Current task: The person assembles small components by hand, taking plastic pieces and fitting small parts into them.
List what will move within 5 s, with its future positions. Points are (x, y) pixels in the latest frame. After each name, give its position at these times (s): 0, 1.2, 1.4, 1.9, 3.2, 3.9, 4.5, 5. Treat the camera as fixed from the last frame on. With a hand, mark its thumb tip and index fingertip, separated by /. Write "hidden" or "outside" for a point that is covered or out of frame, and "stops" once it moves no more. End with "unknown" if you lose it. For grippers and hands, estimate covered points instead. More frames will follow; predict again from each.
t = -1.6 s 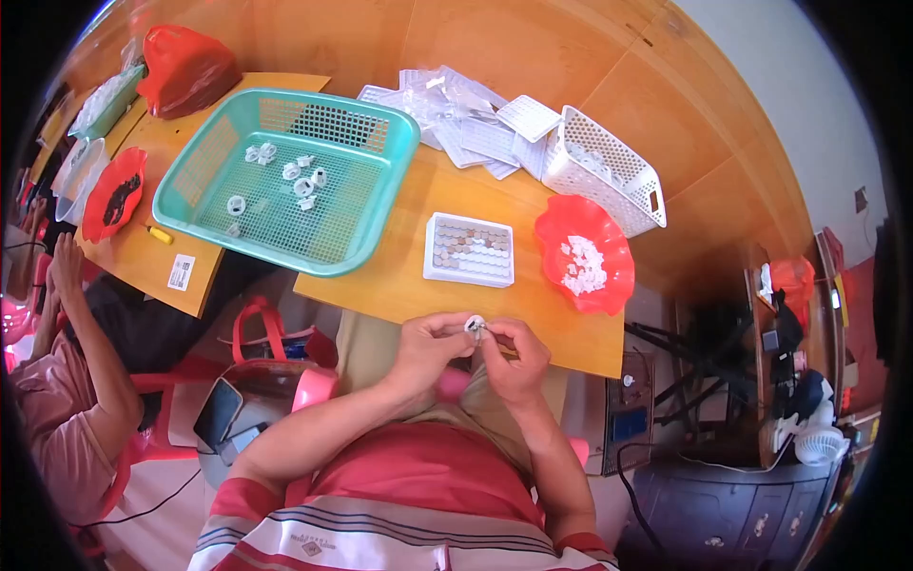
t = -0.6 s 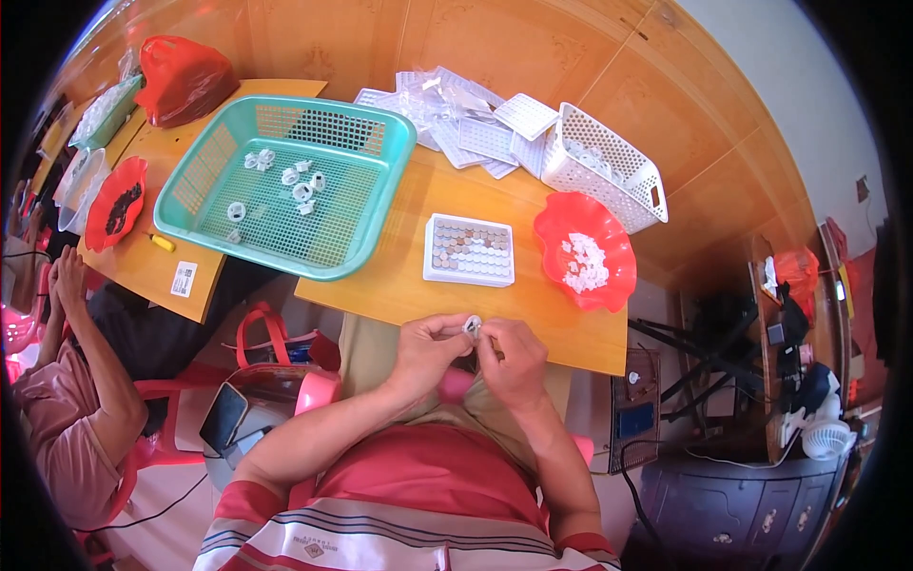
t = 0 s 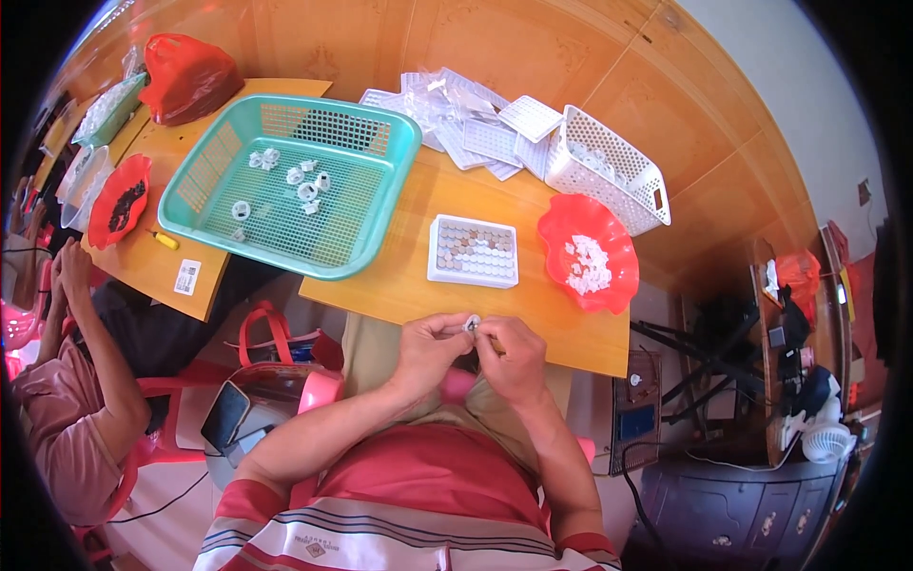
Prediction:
round white plastic housing: (472, 323) (472, 330) (472, 330) (470, 331) (482, 336) (488, 339) stops
right hand: (484, 330)/(484, 330) (483, 337)/(485, 332) (484, 340)/(484, 336) (482, 343)/(485, 337) (486, 340)/(483, 330) (494, 344)/(489, 334) (495, 349)/(495, 340) (494, 349)/(498, 342)

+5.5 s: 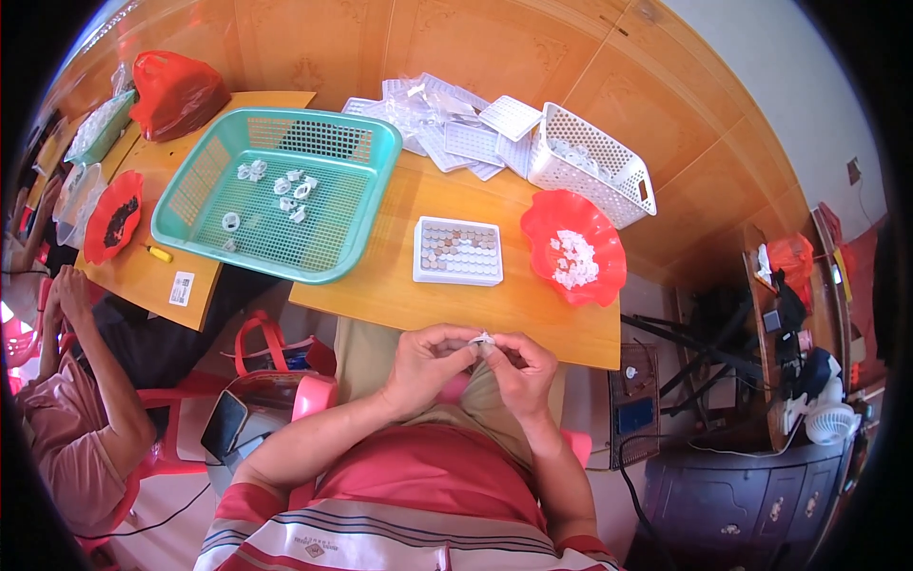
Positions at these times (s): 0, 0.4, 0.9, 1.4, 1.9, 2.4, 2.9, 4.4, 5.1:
round white plastic housing: (482, 340) (483, 342) (483, 343) (484, 344) (481, 345) (466, 332) stops
left hand: (472, 347)/(479, 333) (475, 350)/(480, 338) (473, 354)/(478, 345) (474, 357)/(476, 344) (472, 356)/(476, 344) (465, 338)/(469, 323) (465, 331)/(464, 325) stops
right hand: (488, 346)/(489, 339) (490, 349)/(491, 344) (488, 355)/(488, 344) (491, 353)/(493, 344) (487, 353)/(488, 344) (509, 334)/(511, 326) (567, 256)/(569, 250) (548, 250)/(548, 249) (543, 250)/(542, 248)

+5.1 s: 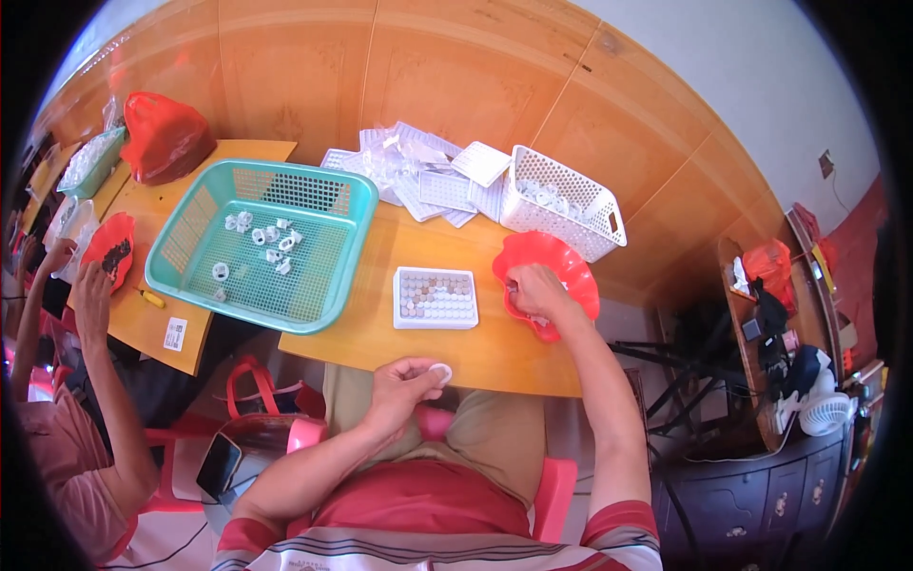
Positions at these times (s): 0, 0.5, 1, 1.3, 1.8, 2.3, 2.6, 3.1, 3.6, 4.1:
small white plastic cover: hidden (528, 281) (514, 322) (468, 364) (454, 370) (453, 372) (451, 372) (450, 372) (454, 375) (449, 369)
right hand: (519, 290)/(517, 288) (531, 282)/(529, 278) (515, 325)/(516, 316) (473, 368)/(471, 357) (458, 371)/(456, 366) (459, 371)/(457, 368) stops

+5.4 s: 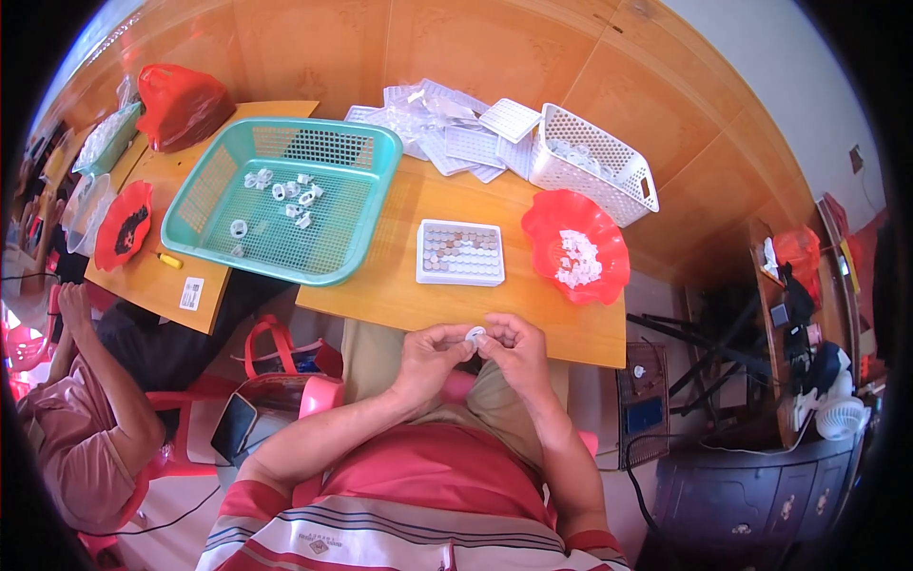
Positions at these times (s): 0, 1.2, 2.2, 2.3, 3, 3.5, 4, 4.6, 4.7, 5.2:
round white plastic housing: (475, 335) (507, 292) hidden hidden hidden hidden hidden hidden hidden hidden
round white plastic housing: hidden hidden hidden hidden hidden (322, 189) (400, 249) (412, 288) (413, 288) (423, 305)
small white plastic cover: (476, 335) (508, 292) hidden hidden hidden hidden hidden hidden hidden hidden
left hand: (470, 343)/(475, 330) (510, 293)/(509, 290) (437, 243)/(439, 230) (421, 244)/(422, 229) (304, 225)/(309, 212) (335, 199)/(335, 192) (400, 267)/(401, 249) (413, 298)/(412, 290) (413, 299)/(412, 291) (427, 316)/(423, 293)
right hand: (481, 334)/(480, 328) (514, 340)/(509, 328) (497, 346)/(494, 338) (498, 339)/(495, 331) (485, 325)/(483, 318) (500, 309)/(498, 304) (456, 281)/(456, 265) (451, 282)/(452, 272) (451, 282)/(452, 272) (464, 295)/(462, 288)

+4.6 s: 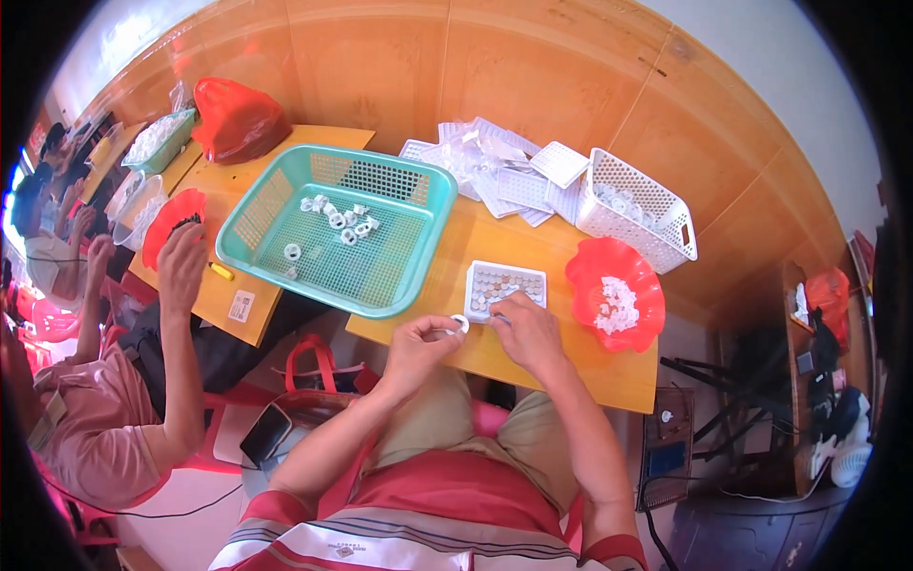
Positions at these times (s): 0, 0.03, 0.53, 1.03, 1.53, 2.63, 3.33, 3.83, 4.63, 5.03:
round white plastic housing: (458, 325) (459, 326) (467, 342) (476, 348) (479, 352) (480, 361) (477, 366) (487, 360) (482, 363) (478, 362)
silver button cell battery: hidden hidden (506, 333) (500, 347) (494, 354) (484, 361) hidden hidden hidden hidden
left hand: (458, 335)/(457, 327) (458, 336)/(457, 328) (470, 353)/(467, 331) (476, 360)/(477, 338) (479, 364)/(478, 341) (481, 369)/(485, 351) (478, 373)/(482, 355) (482, 371)/(484, 350) (482, 367)/(481, 353) (479, 363)/(478, 350)
right hand: (495, 322)/(496, 313) (495, 322)/(496, 312) (506, 335)/(505, 329) (501, 351)/(498, 341) (499, 356)/(495, 349) (494, 360)/(494, 355) (491, 362)/(496, 347) (495, 361)/(492, 355) (492, 365)/(488, 357) (496, 325)/(498, 314)

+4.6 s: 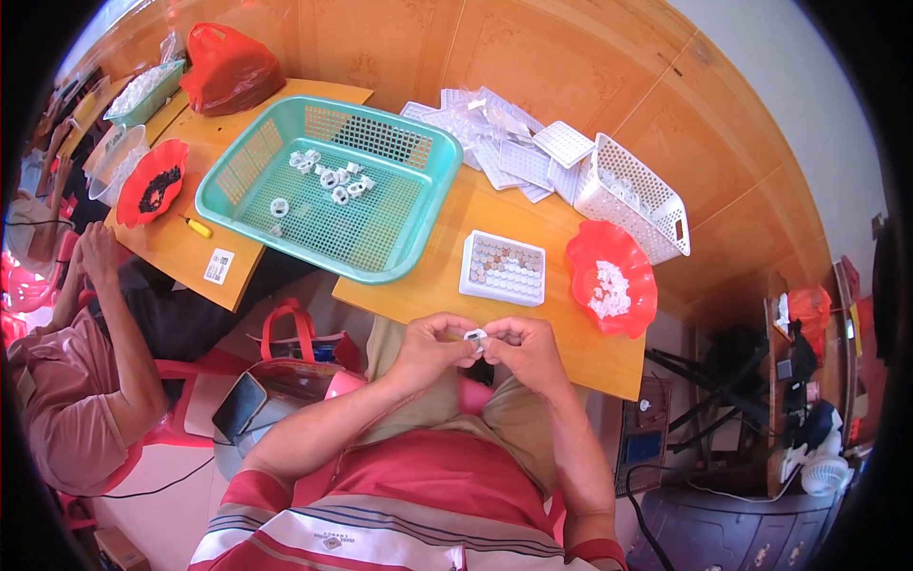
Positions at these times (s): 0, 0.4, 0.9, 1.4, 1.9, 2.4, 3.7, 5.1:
silver button cell battery: hidden hidden hidden hidden (497, 316) (474, 337) (470, 335) hidden
right hand: (487, 341)/(482, 333) (494, 300)/(496, 288) (485, 290)/(491, 277) (481, 291)/(486, 281) (496, 317)/(494, 310) (483, 336)/(482, 327) (481, 338)/(481, 336) (475, 339)/(479, 331)

